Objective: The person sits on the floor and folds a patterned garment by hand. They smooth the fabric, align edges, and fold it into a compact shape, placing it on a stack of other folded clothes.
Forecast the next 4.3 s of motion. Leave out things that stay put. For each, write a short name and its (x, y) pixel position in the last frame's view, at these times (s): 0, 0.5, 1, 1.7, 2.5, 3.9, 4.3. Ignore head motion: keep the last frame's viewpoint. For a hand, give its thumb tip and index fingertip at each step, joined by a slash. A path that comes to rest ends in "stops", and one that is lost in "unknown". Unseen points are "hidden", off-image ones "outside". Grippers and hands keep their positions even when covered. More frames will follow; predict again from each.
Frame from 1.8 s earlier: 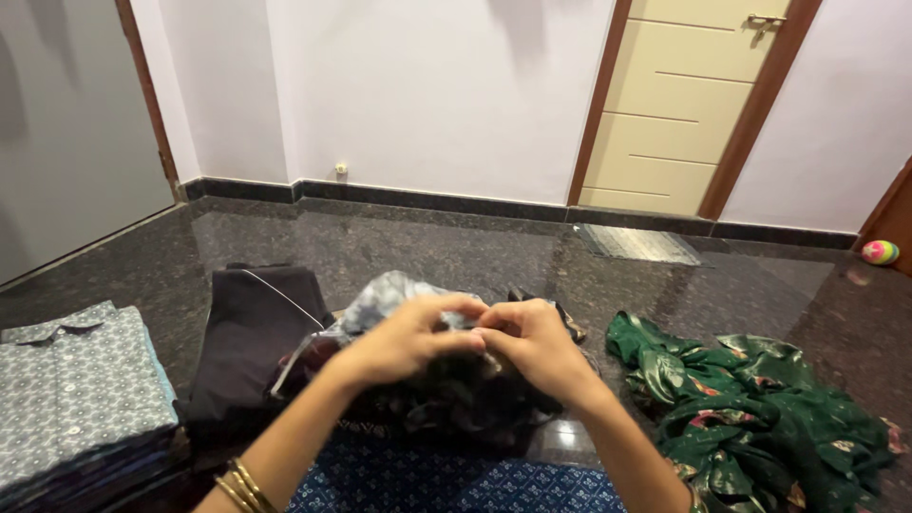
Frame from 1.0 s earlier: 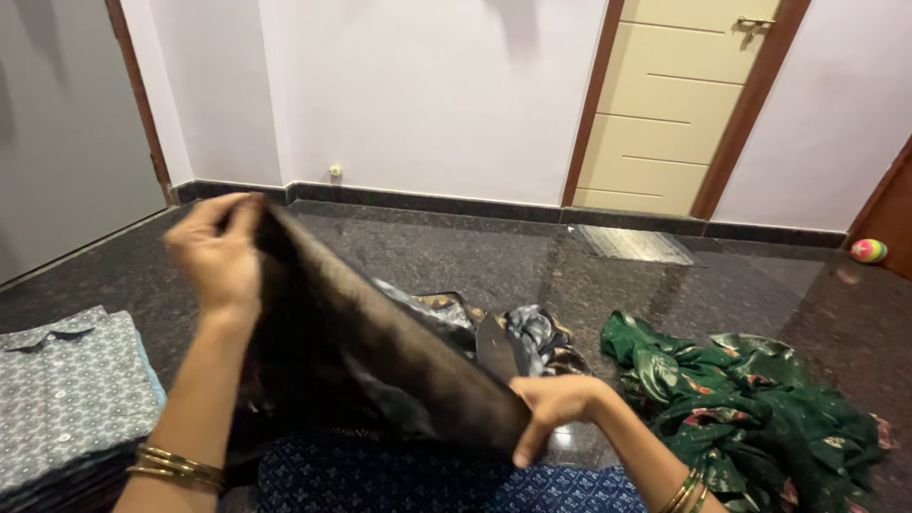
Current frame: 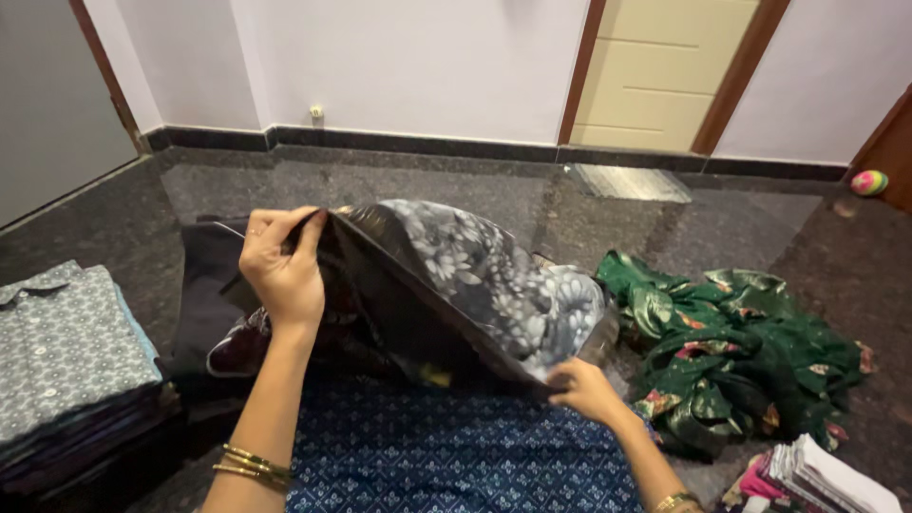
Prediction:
black and grey floral saree with gold border: (456, 299) (432, 301) (431, 296) (402, 311) (404, 320) (391, 311) (391, 312)
left hand: (324, 212)/(315, 208) (328, 197)/(317, 190) (338, 194)/(325, 188) (279, 202)/(267, 193) (275, 228)/(265, 216) (262, 192)/(264, 187) (262, 197)/(266, 194)
right hand: (553, 403)/(551, 380) (452, 332)/(452, 304) (464, 308)/(466, 280) (519, 309)/(518, 302) (539, 285)/(540, 276) (512, 313)/(506, 298) (522, 307)/(520, 284)

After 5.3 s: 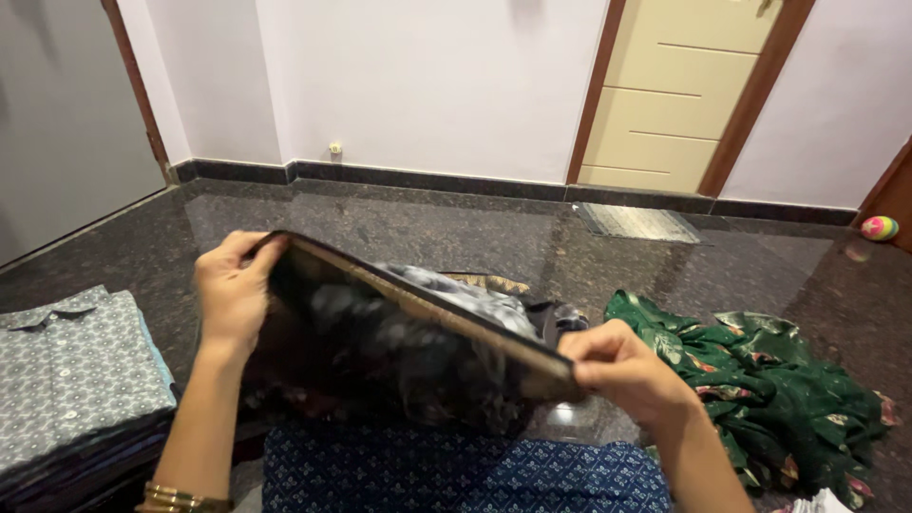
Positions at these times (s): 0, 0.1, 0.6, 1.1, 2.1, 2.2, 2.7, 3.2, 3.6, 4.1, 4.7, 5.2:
black and grey floral saree with gold border: (406, 346) (412, 344) (439, 360) (418, 347) (414, 348) (414, 349) (418, 354) (424, 352) (437, 372) (405, 347) (459, 353) (442, 348)
left hand: (284, 241)/(283, 237) (305, 233)/(295, 227) (475, 344)/(482, 331) (362, 234)/(367, 227) (291, 241)/(292, 234) (288, 245)/(289, 237) (290, 257)/(289, 250) (363, 234)/(360, 208) (479, 335)/(480, 332) (270, 195)/(276, 190) (355, 225)/(356, 219) (411, 260)/(415, 250)
right hand: (582, 373)/(565, 376) (546, 372)/(547, 381) (479, 335)/(478, 324) (501, 411)/(478, 380) (556, 332)/(556, 316) (557, 332)/(555, 315) (562, 337)/(562, 326) (510, 327)/(509, 333) (486, 330)/(482, 334) (520, 483)/(535, 463) (600, 368)/(608, 353) (427, 364)/(434, 322)

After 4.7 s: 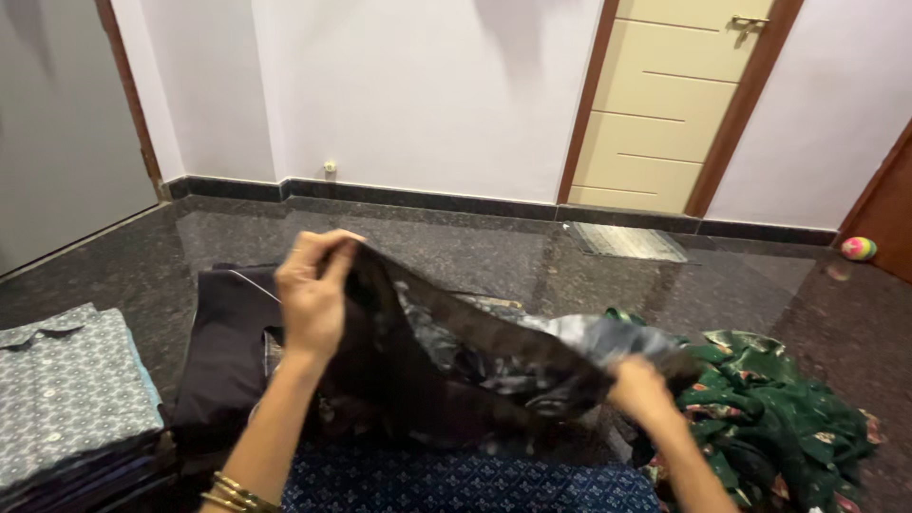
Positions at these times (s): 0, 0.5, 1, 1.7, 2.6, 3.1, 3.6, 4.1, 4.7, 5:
black and grey floral saree with gold border: (456, 370) (440, 365) (441, 370) (417, 368) (422, 374) (431, 368) (440, 385) (432, 377) stops
left hand: (355, 244)/(356, 239) (410, 278)/(414, 269) (390, 268)/(395, 259) (321, 257)/(322, 247) (330, 272)/(331, 260) (317, 261)/(317, 250) (478, 355)/(475, 352) (423, 299)/(424, 299) (423, 294)/(424, 294) (417, 286)/(418, 288)
right hand: (594, 385)/(601, 370) (425, 382)/(431, 340) (451, 392)/(454, 383) (527, 377)/(527, 368) (538, 366)/(536, 350) (532, 341)/(525, 341) (496, 358)/(489, 348) (526, 357)/(519, 349) (537, 347)/(544, 340) (529, 369)/(524, 352)

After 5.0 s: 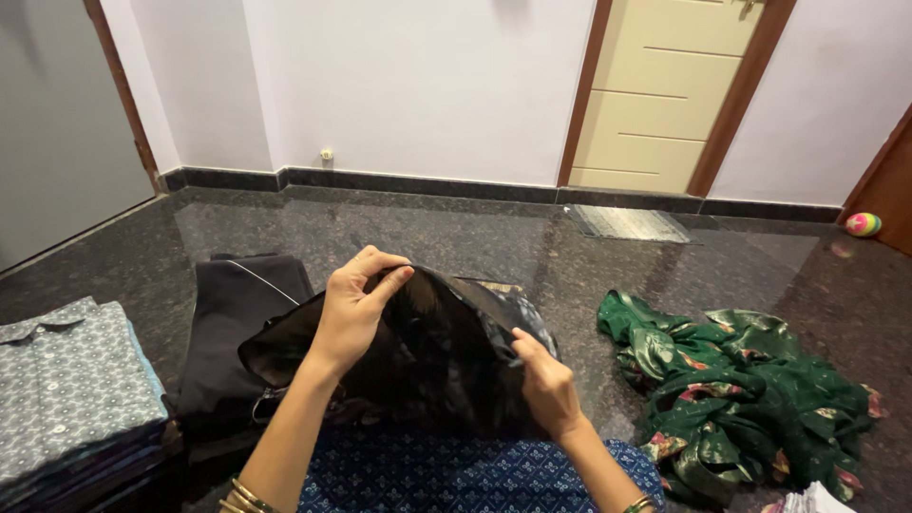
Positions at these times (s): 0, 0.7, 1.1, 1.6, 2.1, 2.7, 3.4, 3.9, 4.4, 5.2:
black and grey floral saree with gold border: (428, 363) (425, 358) (421, 358) (427, 368) (423, 378) (420, 349) (433, 336) (419, 353) (409, 350) (461, 334)
left hand: (410, 270)/(411, 272) (323, 258)/(325, 253) (314, 270)/(319, 268) (330, 260)/(329, 239) (470, 336)/(471, 328) (311, 253)/(311, 249) (324, 266)/(324, 261) (301, 271)/(300, 265) (284, 265)/(280, 259) (357, 232)/(356, 225)
right hand: (525, 352)/(520, 334) (543, 333)/(544, 326) (557, 326)/(560, 313) (520, 327)/(515, 328) (483, 329)/(475, 330) (578, 339)/(575, 323) (592, 295)/(575, 292) (606, 326)/(609, 319) (590, 324)/(588, 317) (697, 278)/(719, 263)

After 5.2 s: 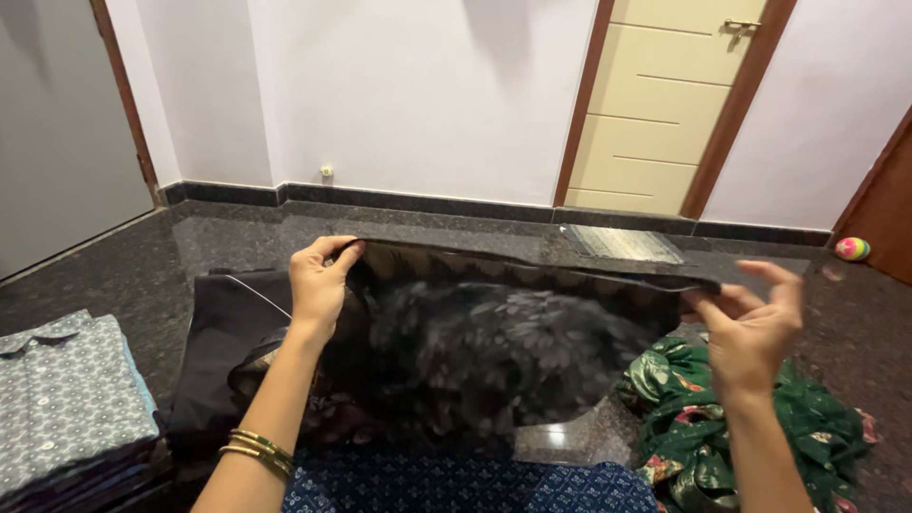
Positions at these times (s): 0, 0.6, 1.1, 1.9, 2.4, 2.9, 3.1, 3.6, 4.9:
black and grey floral saree with gold border: (463, 349) (469, 389) (437, 377) (418, 376) (410, 377) (437, 349) (443, 328) (479, 326) (522, 319)
left hand: (362, 247)/(361, 241) (432, 302)/(440, 302) (419, 300)/(438, 312) (457, 376)/(455, 366) (441, 382)/(441, 373) (378, 367)/(383, 353) (385, 352)/(386, 340) (333, 356)/(329, 353) (358, 322)/(364, 321)
right hand: (695, 296)/(716, 282) (697, 383)/(702, 376) (497, 354)/(495, 350) (462, 374)/(471, 364) (489, 390)/(482, 365) (457, 334)/(450, 332) (450, 304)/(454, 266) (497, 357)/(497, 349) (435, 329)/(409, 300)

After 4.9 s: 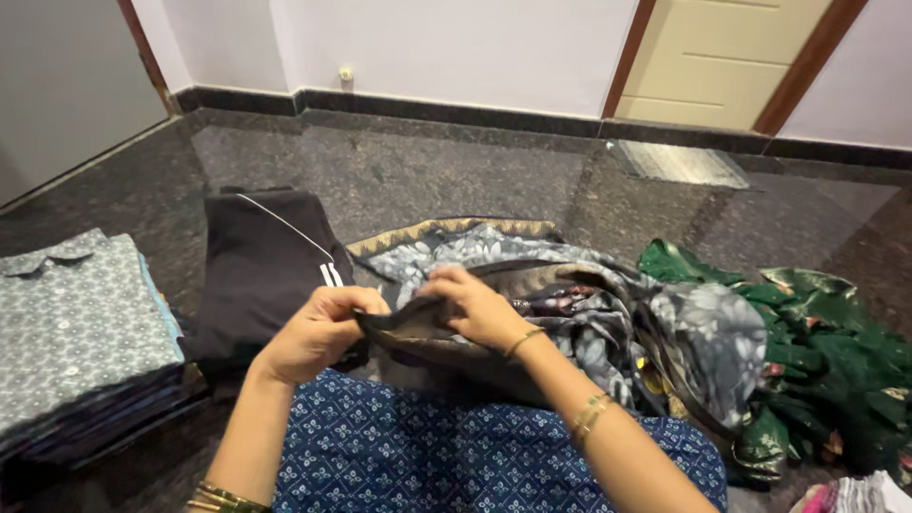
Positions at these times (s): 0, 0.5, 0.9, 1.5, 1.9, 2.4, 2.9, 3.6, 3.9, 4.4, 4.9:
black and grey floral saree with gold border: (549, 321) (457, 323) (487, 342) (466, 348) (452, 350) (489, 333) (500, 361) (458, 381) (453, 384) (455, 382) (457, 378)
left hand: (373, 325)/(379, 322) (259, 203)/(258, 184) (368, 186)/(372, 175) (363, 169)/(367, 164) (345, 173)/(347, 165) (303, 206)/(298, 187) (316, 247)/(313, 236) (217, 347)/(208, 341) (210, 375)/(199, 368) (196, 423)/(180, 418) (187, 436)/(177, 431)
right hand: (452, 327)/(424, 296) (660, 215)/(650, 233) (557, 422)/(557, 412) (430, 368)/(489, 323) (509, 370)/(509, 348) (710, 248)/(706, 242) (552, 492)/(544, 450) (429, 437)/(437, 417) (412, 468)/(420, 429) (427, 453)/(416, 441) (442, 483)/(443, 464)

